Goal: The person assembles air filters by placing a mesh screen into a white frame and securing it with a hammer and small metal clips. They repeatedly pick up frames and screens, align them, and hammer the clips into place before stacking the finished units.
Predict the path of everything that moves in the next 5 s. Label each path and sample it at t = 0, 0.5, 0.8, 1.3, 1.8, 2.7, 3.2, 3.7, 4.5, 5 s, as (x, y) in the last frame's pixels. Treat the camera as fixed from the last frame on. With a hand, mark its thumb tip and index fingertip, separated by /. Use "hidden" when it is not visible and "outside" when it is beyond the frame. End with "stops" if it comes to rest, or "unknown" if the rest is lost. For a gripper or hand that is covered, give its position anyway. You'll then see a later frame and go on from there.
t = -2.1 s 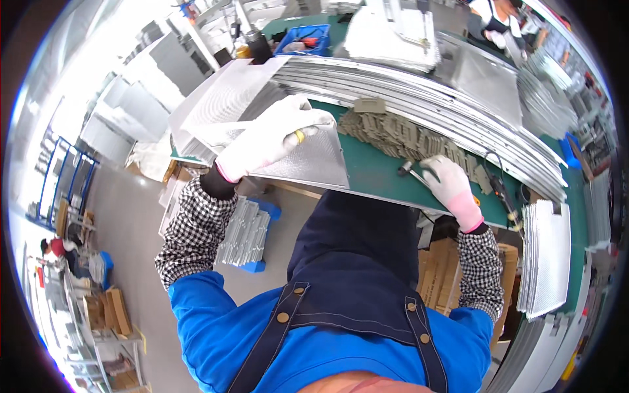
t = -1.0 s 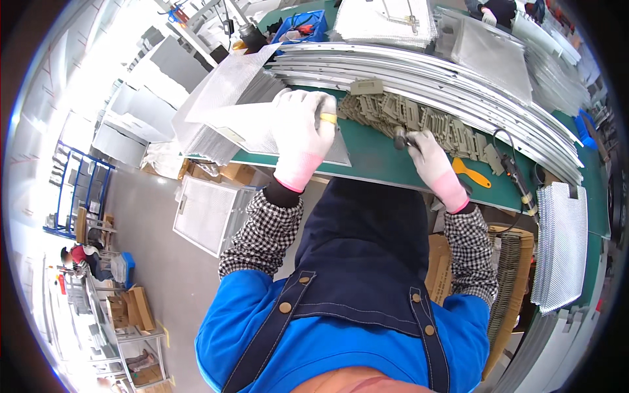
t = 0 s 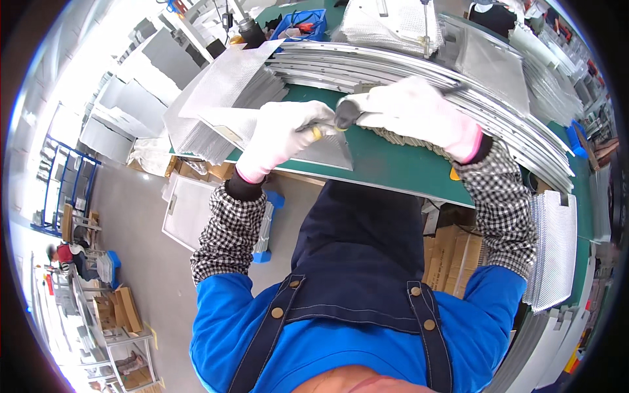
framed mesh filter: (277, 136) (280, 139) (280, 139) (282, 135) (290, 134) (299, 134) (307, 138) (305, 138) (304, 137) (295, 137)
small mallet hammer: (378, 106) (384, 97) (384, 98) (428, 163) (436, 171) stops
black corded power driver: (514, 186) (514, 186) (514, 186) (514, 186) (516, 183) (433, 8) (327, 13) (325, 20) (361, 21) (441, 49)
left hand: (328, 131)/(329, 118) (326, 133)/(324, 122) (331, 133)/(328, 121) (337, 120)/(339, 110) (332, 119)/(334, 105) (384, 115)/(376, 96) (389, 118)/(383, 105) (390, 118)/(381, 106) (391, 122)/(377, 105) (372, 142)/(345, 82)
right hand: (380, 117)/(365, 106) (370, 113)/(358, 103) (370, 117)/(353, 105) (426, 164)/(416, 148) (514, 186)/(516, 174) outside outside outside outside outside

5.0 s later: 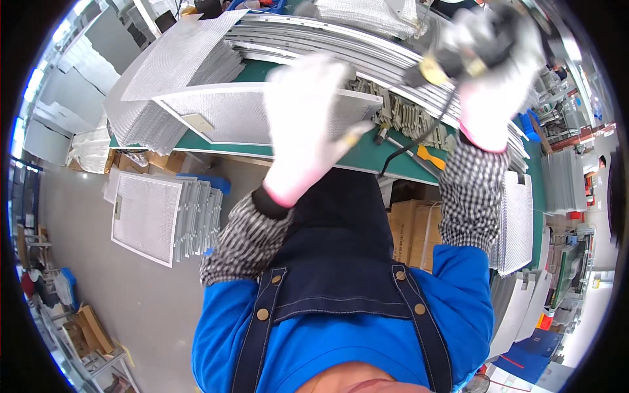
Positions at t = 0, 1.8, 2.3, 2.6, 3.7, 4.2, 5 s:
framed mesh filter: (258, 116) (157, 211) (153, 204) stops
black corded power driver: (467, 54) (466, 156) stops
notched metal mesh sheets: (179, 55) (179, 55) (179, 55) (178, 61) (356, 152) (352, 162) (353, 151)
left hand: (359, 125)/(346, 61) (125, 245)/(123, 254) (155, 24)/(143, 23) (270, 12)/(247, 7) (300, 73)/(326, 82) (300, 77)/(337, 83) (305, 84)/(332, 78)
right hand: (523, 13)/outside (498, 154)/(500, 144) (488, 103)/(503, 103) (493, 118)/(509, 116) (411, 175)/(406, 161) (402, 184)/(398, 172) (411, 13)/(421, 7)

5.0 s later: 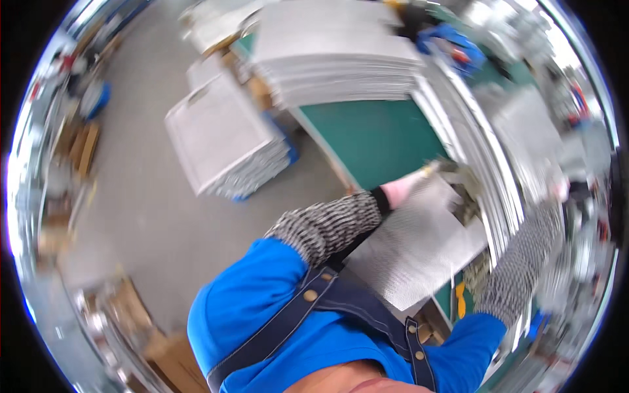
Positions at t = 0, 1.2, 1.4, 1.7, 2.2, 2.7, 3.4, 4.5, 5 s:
notched metal mesh sheets: (418, 241) (412, 243) (405, 243) (401, 247) (399, 233) (407, 236) (412, 245) (396, 224) (415, 236)
shiny notched mesh sheet: hidden (556, 311) (428, 258) (412, 254) (417, 245) (413, 244) (417, 251) hidden hidden
left hand: (438, 161)/(458, 174) (431, 156)/(451, 176) (423, 147)/(439, 169) (423, 145)/(448, 178) (420, 145)/(442, 169) (423, 148)/(439, 172) (429, 150)/(450, 175) (419, 140)/(436, 154) (429, 149)/(439, 166)
right hand: (546, 169)/(556, 171) (529, 316)/(544, 316) (454, 298)/(463, 286) (430, 289)/(438, 277) (488, 283)/(493, 277) (542, 265)/(552, 269) (473, 329)/(483, 319) (451, 324)/(459, 317) (501, 373)/(502, 375)

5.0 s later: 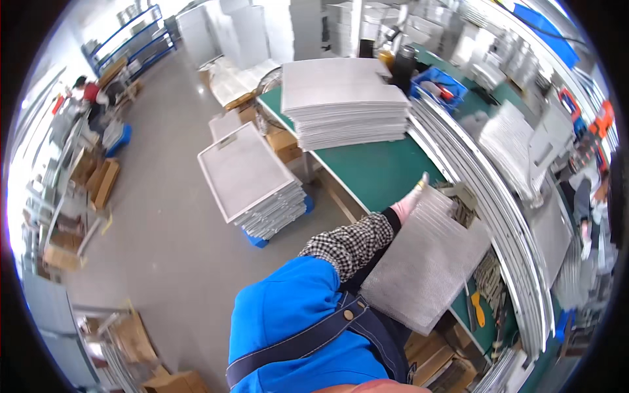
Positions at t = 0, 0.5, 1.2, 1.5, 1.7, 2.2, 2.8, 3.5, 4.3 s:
notched metal mesh sheets: (428, 260) (428, 259) (421, 264) (424, 267) (425, 267) (437, 233) (417, 277) (413, 281) (413, 283)
left hand: (430, 176)/(442, 192) (430, 173)/(454, 197) (422, 175)/(444, 194) (425, 173)/(450, 195) (426, 173)/(449, 196) (427, 126)/(452, 144) (431, 226)/(450, 230) (431, 227)/(460, 239) (448, 223)/(466, 226)

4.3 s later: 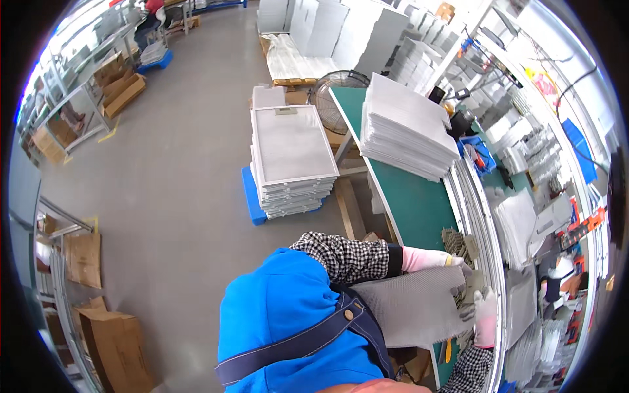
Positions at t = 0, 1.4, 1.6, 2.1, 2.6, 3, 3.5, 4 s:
notched metal mesh sheets: (413, 308) (402, 307) (401, 307) (399, 304) (394, 305) (398, 298) (403, 289) (403, 293)
olive plastic handle clip: hidden (454, 291) (453, 288) (445, 290) (437, 294) (440, 278) (441, 270) (441, 278)
left hand: (461, 267)/(469, 274) (449, 292)/(453, 275) (454, 288)/(460, 274) (457, 274)/(465, 275) (435, 293)/(450, 290) (437, 271)/(440, 264) (452, 223)/(447, 236) (446, 239)/(446, 243)
right hand: (477, 295)/(481, 288) (468, 304)/(467, 298) (466, 305)/(472, 289) (455, 314)/(460, 302) (457, 314)/(458, 307) (450, 293)/(453, 276) (491, 301)/(496, 298) (487, 340)/(498, 333)

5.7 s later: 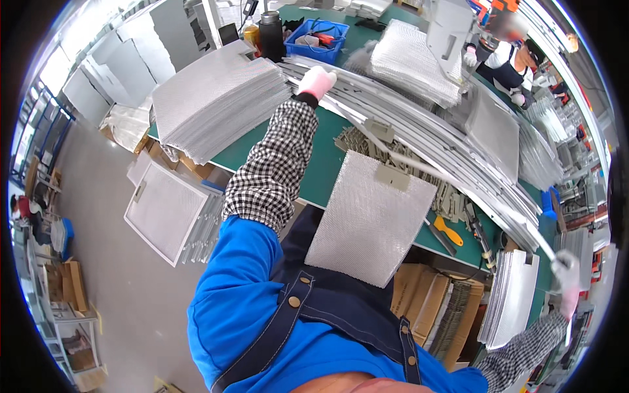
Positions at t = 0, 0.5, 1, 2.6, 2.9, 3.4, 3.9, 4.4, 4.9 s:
notched metal mesh sheets: (370, 218) (369, 220) (372, 232) (366, 239) (359, 228) (359, 224) (350, 218) (350, 214) (367, 221)
olive plastic handle clip: (392, 177) (389, 180) (398, 207) (387, 214) (377, 201) (362, 185) (359, 169) (359, 166) (390, 169)
long white frame strip: (432, 172) (396, 132) (362, 175) (390, 202) (393, 193) (391, 170) (390, 156) (386, 152) (396, 154)
left hand: (335, 70)/(320, 72) (352, 158)/(349, 157) (351, 183)/(350, 182) (330, 194)/(325, 171) (312, 198)/(323, 183) (325, 160)/(310, 160) (343, 154)/(329, 151) (343, 154)/(331, 148) (353, 151)/(343, 151)
right hand: (553, 261)/(555, 263) (492, 217)/(493, 205) (390, 191)/(388, 178) (444, 229)/(447, 223) (431, 222)/(434, 207) (426, 204)/(426, 187) (423, 216)/(419, 206) (417, 199)/(411, 196) (421, 240)/(414, 231)

